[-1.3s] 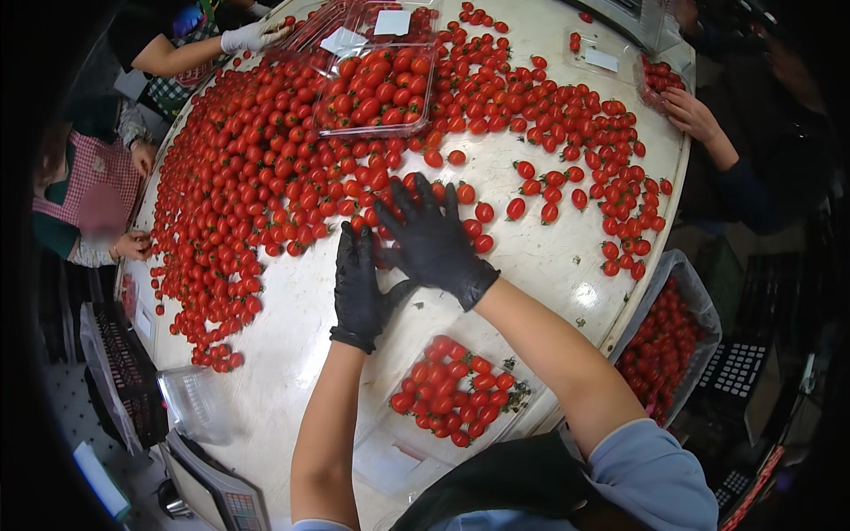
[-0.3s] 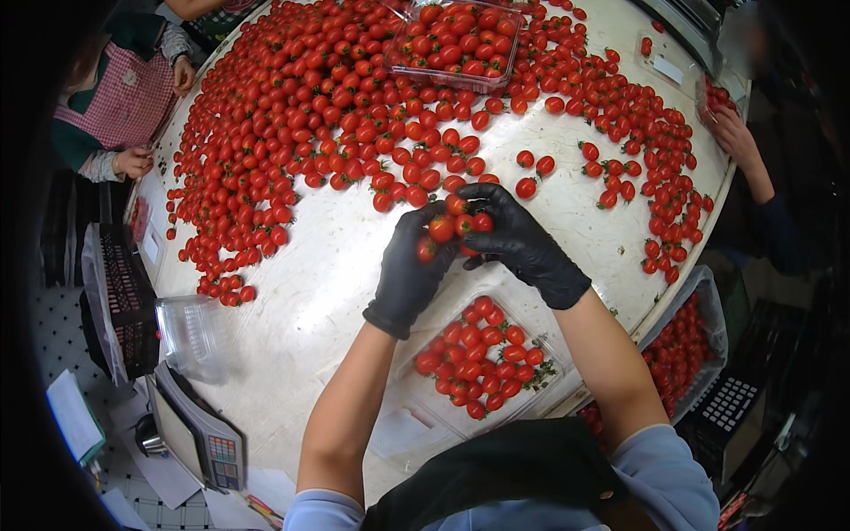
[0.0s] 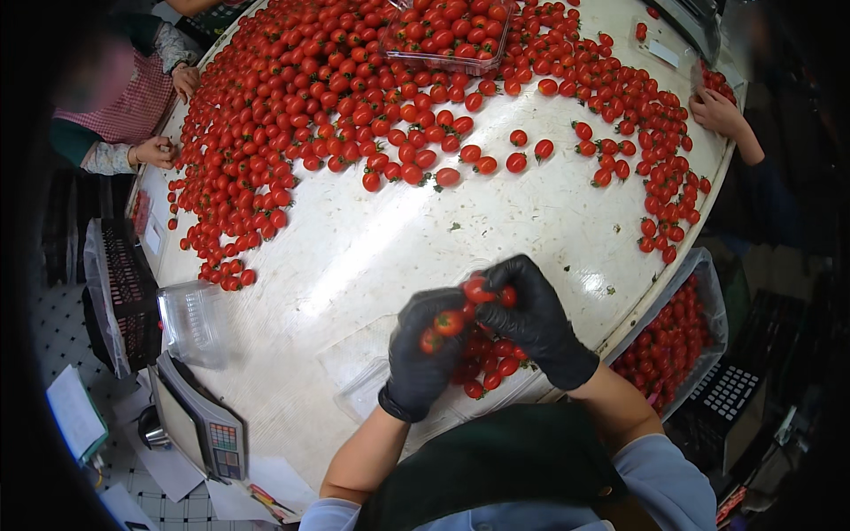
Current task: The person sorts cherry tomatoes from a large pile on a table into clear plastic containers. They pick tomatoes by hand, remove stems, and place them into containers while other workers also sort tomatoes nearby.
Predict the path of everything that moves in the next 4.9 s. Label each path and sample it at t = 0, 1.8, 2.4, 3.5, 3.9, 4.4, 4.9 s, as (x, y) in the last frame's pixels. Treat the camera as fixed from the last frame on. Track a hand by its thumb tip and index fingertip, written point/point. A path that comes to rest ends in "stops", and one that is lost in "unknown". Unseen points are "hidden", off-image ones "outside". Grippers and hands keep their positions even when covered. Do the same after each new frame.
handful of red cherry tomatoes: (418, 157) (418, 157) (444, 258) hidden hidden hidden hidden
red cherry tomato: hidden hidden hidden (550, 361) (625, 349) hidden hidden
red cherry tomato: hidden hidden hidden (605, 257) (605, 257) (606, 239) hidden
small bunch of red cherry tomatoes: (604, 154) (604, 154) (604, 154) (604, 154) (604, 154) (604, 154) (557, 134)
left hand: (467, 327)/(459, 302) (377, 211)/(358, 180) (442, 279)/(429, 242) (459, 384)/(463, 358) (463, 345)/(450, 303) (431, 300)/(426, 279) (439, 178)/(412, 142)
right hand: (471, 316)/(486, 283) (447, 196)/(447, 137) (445, 282)/(438, 238) (550, 359)/(542, 348) (619, 360)/(621, 339) (584, 252)/(587, 229) (533, 165)/(551, 117)

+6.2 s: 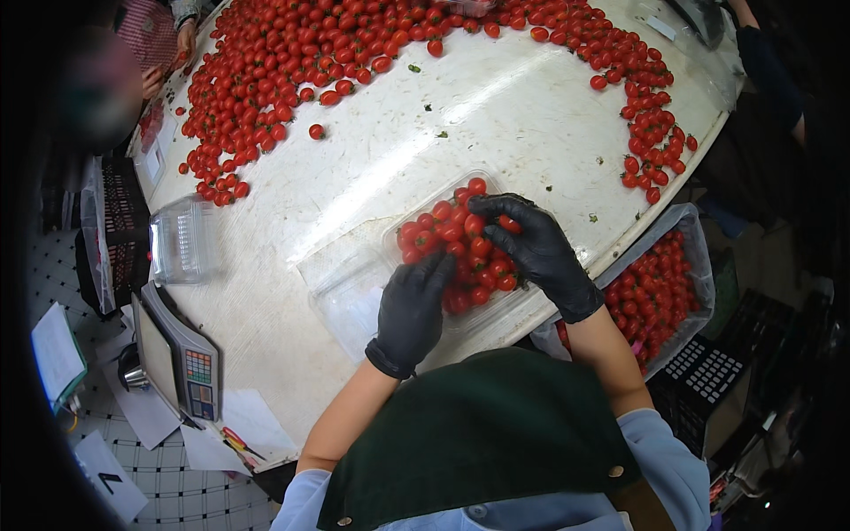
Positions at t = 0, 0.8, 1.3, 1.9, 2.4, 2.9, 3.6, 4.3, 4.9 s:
red cherry tomato: (509, 223) (647, 298) hidden hidden hidden hidden hidden hidden hidden
red cherry tomato: hidden hidden hidden hidden (489, 233) (508, 283) (638, 308) hidden hidden
red cherry tomato: hidden hidden hidden hidden (645, 179) (645, 179) (645, 179) (636, 176) (501, 333)
left hand: (432, 286)/(453, 257) (448, 249)/(460, 210) (512, 268)/(523, 255) (434, 255)/(437, 234) (439, 262)/(444, 241) (450, 328)/(433, 288) (435, 251)/(445, 227) (438, 275)/(440, 248) (487, 337)/(479, 295)
right hand: (486, 228)/(478, 204) (624, 296)/(626, 279) (635, 248)/(635, 229) (597, 159)/(596, 139) (465, 243)/(459, 210) (520, 277)/(490, 260) (636, 313)/(635, 292) (622, 180)/(637, 169) (498, 315)/(485, 291)

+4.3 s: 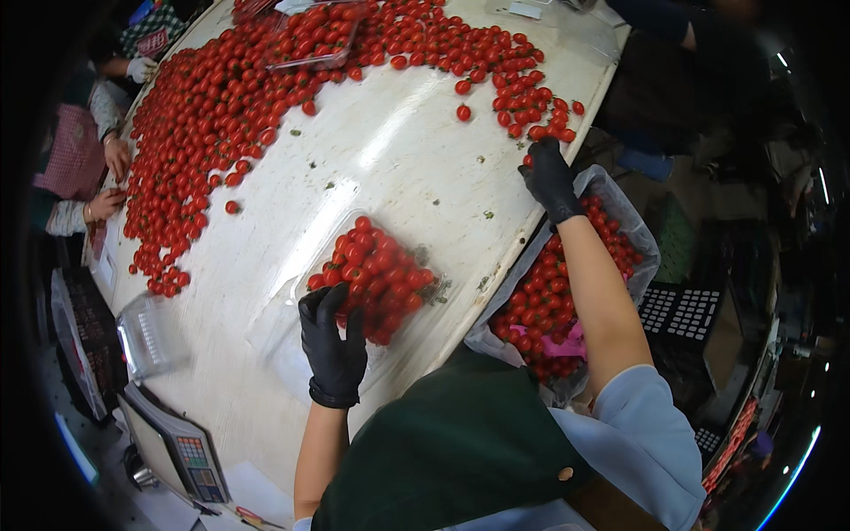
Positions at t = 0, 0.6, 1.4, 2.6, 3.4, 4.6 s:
red cherry tomato: (529, 161) (414, 345) hidden hidden hidden hidden
red cherry tomato: (538, 167) (538, 167) (495, 146) hidden hidden hidden
small bunch of red cherry tomatoes: hidden hidden hidden (337, 224) (355, 261) hidden
left hand: (354, 310)/(345, 285) (415, 354)/(389, 317) (302, 264)/(294, 241) (339, 268)/(324, 241) (357, 272)/(348, 244) (368, 313)/(351, 283)
right hand: (521, 169)/(532, 153) (412, 330)/(398, 313) (490, 160)/(491, 147) (331, 233)/(323, 218) (365, 269)/(355, 251) (413, 283)/(411, 263)

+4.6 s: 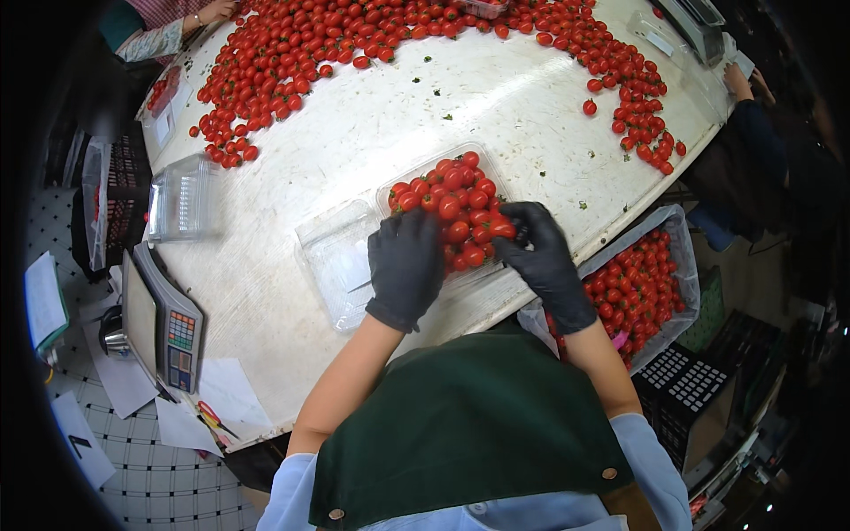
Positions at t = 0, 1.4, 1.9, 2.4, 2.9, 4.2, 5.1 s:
red cherry tomato: hidden hidden hidden hidden (502, 235) (563, 269) hidden
left hand: (439, 251)/(436, 216) (428, 252)/(422, 231) (450, 283)/(443, 256) (431, 277)/(421, 256) (420, 248)/(423, 210) (426, 254)/(421, 212) (439, 260)/(437, 228)
right hand: (498, 238)/(504, 218) (552, 274)/(554, 257) (517, 263)/(505, 257) (555, 293)/(564, 276) (496, 229)/(499, 226) (549, 275)/(555, 264) (481, 245)/(486, 220)

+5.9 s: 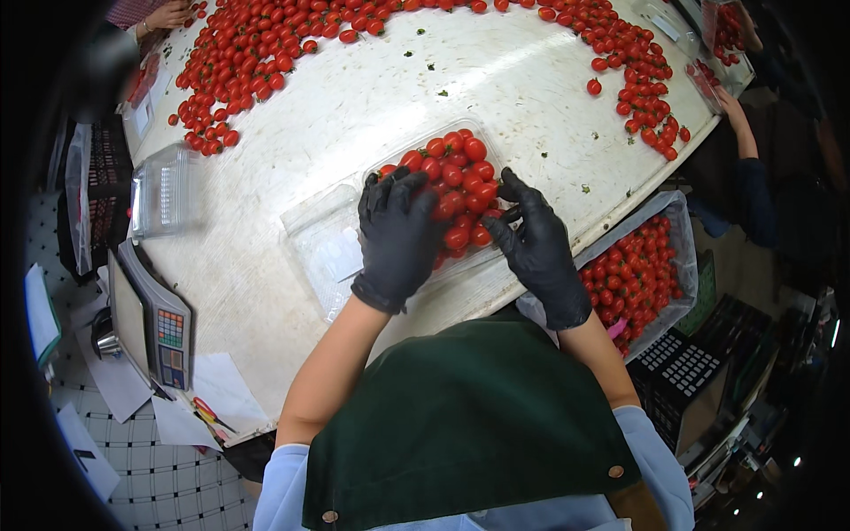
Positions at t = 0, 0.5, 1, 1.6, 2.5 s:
handful of red cherry tomatoes: hidden hidden hidden (296, 51) (349, 101)
handful of red cherry tomatoes: hidden hidden hidden (348, 34) (497, 87)
left hand: (444, 225)/(440, 195) (459, 250)/(467, 226) (420, 198)/(420, 175) (326, 67)/(308, 45) (364, 108)/(350, 89)
right hand: (483, 226)/(497, 182) (506, 243)/(510, 216) (503, 180)/(498, 163) (345, 61)/(343, 44) (482, 87)/(487, 89)

